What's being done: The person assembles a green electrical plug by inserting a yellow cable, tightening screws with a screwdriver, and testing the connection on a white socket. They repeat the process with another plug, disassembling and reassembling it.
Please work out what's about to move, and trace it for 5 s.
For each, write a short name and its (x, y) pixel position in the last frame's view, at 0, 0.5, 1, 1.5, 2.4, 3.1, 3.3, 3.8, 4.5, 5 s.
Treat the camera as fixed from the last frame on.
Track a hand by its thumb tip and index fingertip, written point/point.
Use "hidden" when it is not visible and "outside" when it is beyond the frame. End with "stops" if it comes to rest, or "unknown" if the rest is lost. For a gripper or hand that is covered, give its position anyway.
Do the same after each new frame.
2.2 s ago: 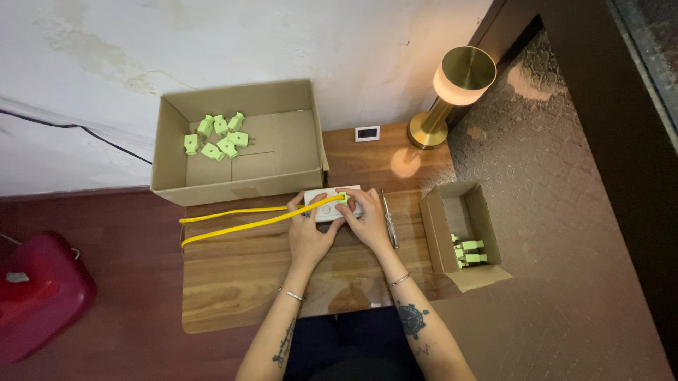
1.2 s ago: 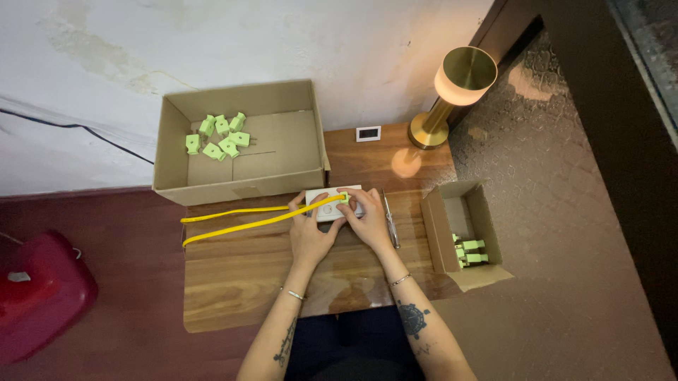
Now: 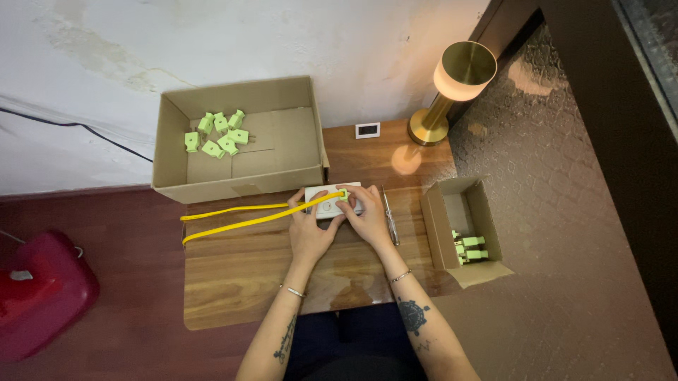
left hand: (346, 216)/(326, 194) (347, 216)/(326, 194) (346, 216)/(326, 194) (346, 216)/(327, 194) (346, 216)/(327, 194) (345, 216)/(329, 194) (346, 216)/(330, 195) (344, 217)/(329, 195) (327, 200)/(315, 189) (327, 200)/(317, 189)

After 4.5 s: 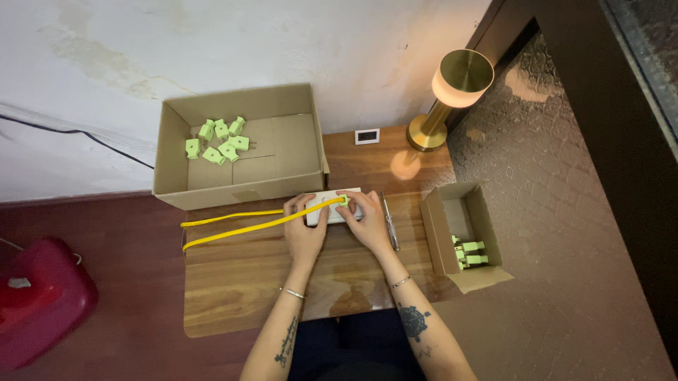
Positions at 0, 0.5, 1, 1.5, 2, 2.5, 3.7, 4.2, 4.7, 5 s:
green plug on yellow cable: (344, 200) (344, 201) (344, 200) (344, 200) (343, 202) (343, 201) (346, 201) (353, 212) (364, 233) (360, 246)
left hand: (327, 206)/(315, 196) (327, 206)/(317, 196) (332, 208)/(318, 196) (341, 218)/(326, 196) (343, 220)/(328, 195) (344, 219)/(328, 195) (347, 220)/(329, 195) (345, 219)/(327, 195) (347, 245)/(335, 231) (361, 275)/(358, 271)
right hand: (336, 209)/(339, 193) (336, 209)/(338, 194) (336, 209)/(337, 194) (338, 209)/(338, 193) (338, 210)/(344, 187) (338, 212)/(339, 193) (343, 207)/(341, 196) (356, 215)/(347, 204) (364, 240)/(360, 222) (361, 253)/(359, 240)

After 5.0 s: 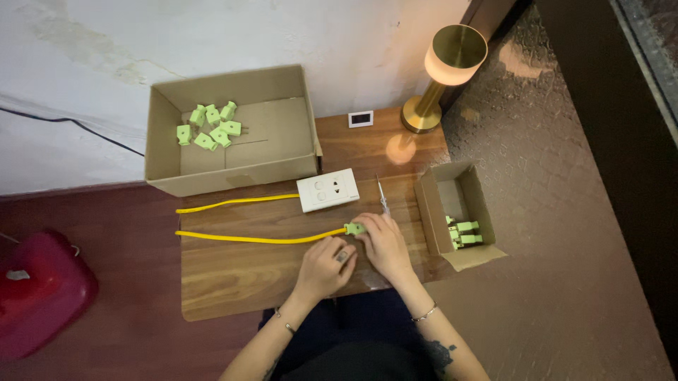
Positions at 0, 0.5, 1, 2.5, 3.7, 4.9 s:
slim silver screwdriver: (383, 201) (383, 201) (385, 204) (368, 216) (368, 222) (355, 230)
left hand: (355, 256)/(352, 253) (360, 241)/(357, 227) (363, 239)/(355, 225) (363, 238)/(355, 225) (364, 238)/(356, 227) (356, 242)/(351, 233)
right hand: (355, 236)/(353, 222) (369, 238)/(363, 223) (380, 218)/(392, 213) (360, 220)/(368, 214) (373, 226)/(358, 214) (350, 237)/(354, 223)

